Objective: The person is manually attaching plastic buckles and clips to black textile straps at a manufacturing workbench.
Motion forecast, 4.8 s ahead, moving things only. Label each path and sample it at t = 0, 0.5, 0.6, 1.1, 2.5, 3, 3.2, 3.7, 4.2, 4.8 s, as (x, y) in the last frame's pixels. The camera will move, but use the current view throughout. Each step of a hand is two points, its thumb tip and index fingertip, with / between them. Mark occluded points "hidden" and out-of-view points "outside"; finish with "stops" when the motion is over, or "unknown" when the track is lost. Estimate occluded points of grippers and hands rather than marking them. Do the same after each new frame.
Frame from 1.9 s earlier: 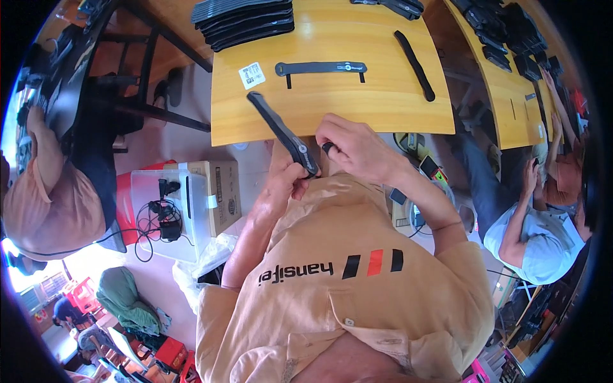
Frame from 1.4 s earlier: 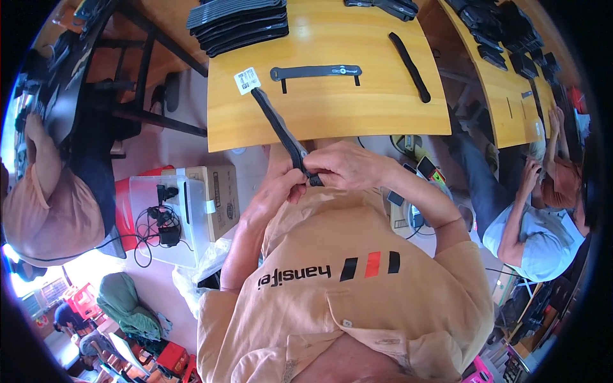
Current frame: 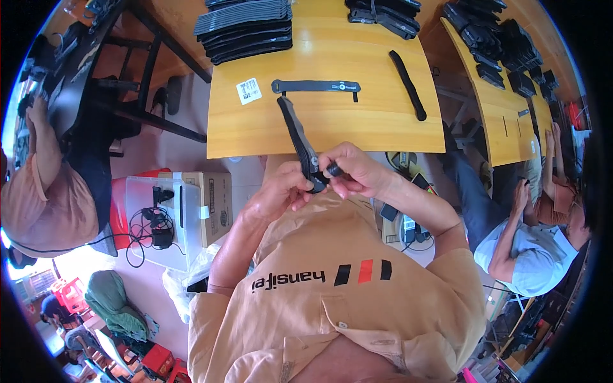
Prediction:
bundle of dark grey straps: (300, 142) (295, 133) (292, 129) (326, 147) (243, 124) stops
single grey strap with white logo: hidden hidden hidden (339, 168) (368, 151) (326, 120) (319, 102) (318, 95) stops
left hand: (307, 180)/(317, 183) (315, 160)/(319, 177) (315, 160)/(317, 177) (312, 186)/(312, 205) (293, 142)/(286, 122) (288, 126)/(288, 128) (282, 103)/(281, 106) (277, 94)/(275, 95) stops
right hand: (328, 171)/(326, 180) (329, 163)/(326, 173) (324, 164)/(321, 173) (355, 148)/(348, 160) (393, 153)/(369, 143) (383, 121)/(372, 110) (371, 109)/(363, 99) (363, 99)/(360, 93) stops

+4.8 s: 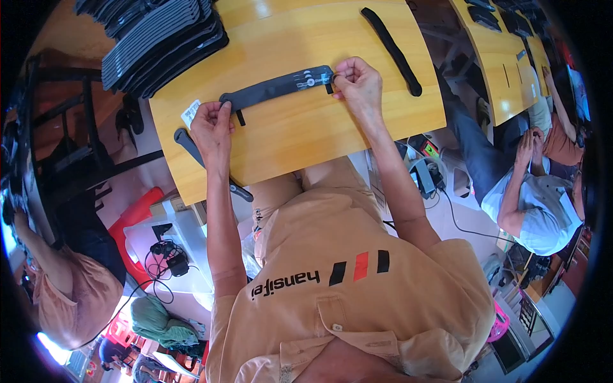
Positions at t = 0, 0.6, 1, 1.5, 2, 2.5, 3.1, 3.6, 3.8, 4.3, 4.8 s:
bundle of dark grey straps: (202, 160) (202, 160) (202, 160) (202, 160) (202, 160) (202, 160) (202, 160) (202, 160) (202, 160) (217, 171) (219, 184)
left hand: (226, 103)/(225, 107) (227, 103)/(224, 107) (228, 101)/(224, 106) (227, 102)/(222, 106) (227, 99)/(220, 103) (273, 107)/(254, 85) (308, 112)/(285, 77) (219, 135)/(196, 124) (207, 183)/(214, 183) (240, 191)/(252, 185) (253, 208)/(262, 195)
right hand: (338, 77)/(336, 70) (336, 76)/(336, 71) (335, 77)/(337, 72) (332, 76)/(336, 73) (330, 73)/(334, 72) (337, 94)/(326, 74) (317, 104)/(309, 73) (323, 104)/(316, 74) (312, 133)/(298, 114) (271, 186)/(251, 183) (285, 203)/(263, 203)

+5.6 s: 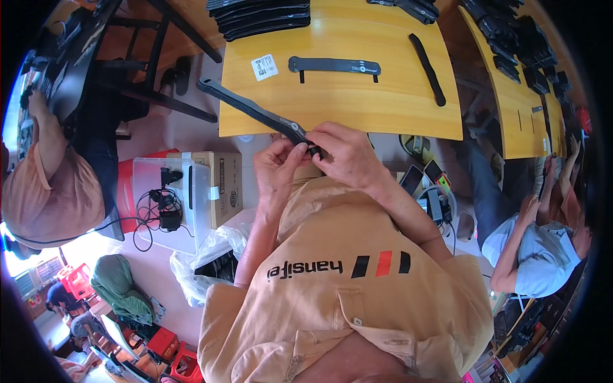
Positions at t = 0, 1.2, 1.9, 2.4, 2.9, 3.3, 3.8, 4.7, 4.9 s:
bundle of dark grey straps: (256, 112) (261, 124) (259, 115) (258, 118) (257, 119) (262, 120) (254, 121) (281, 117) (292, 108)
left hand: (303, 145)/(306, 140) (303, 141)/(306, 141) (305, 143)/(305, 144) (304, 141)/(305, 143) (307, 147)/(307, 147) (304, 145)/(307, 143) (300, 148)/(301, 147) (303, 175)/(304, 177) (309, 174)/(307, 176)
right hand: (320, 152)/(310, 136) (326, 134)/(315, 122) (330, 150)/(315, 140) (319, 152)/(313, 141) (314, 155)/(317, 145) (314, 154)/(315, 142) (316, 148)/(312, 139) (321, 182)/(324, 177) (322, 184)/(330, 181)

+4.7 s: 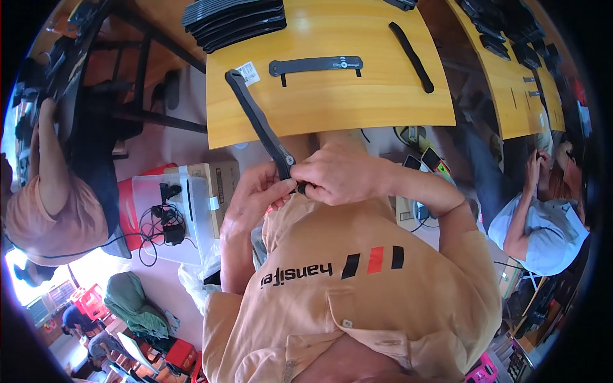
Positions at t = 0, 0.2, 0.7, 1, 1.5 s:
bundle of dark grey straps: (261, 125) (268, 116) (284, 143) (296, 139) (293, 134)
left hand: (291, 180)/(292, 181) (295, 178)/(294, 180) (302, 182)/(302, 195) (302, 164)/(305, 184) (304, 176)/(307, 191)
right hand: (310, 184)/(312, 180) (309, 186)/(318, 183) (312, 182)/(317, 199) (318, 167)/(327, 181) (319, 188)/(315, 197)

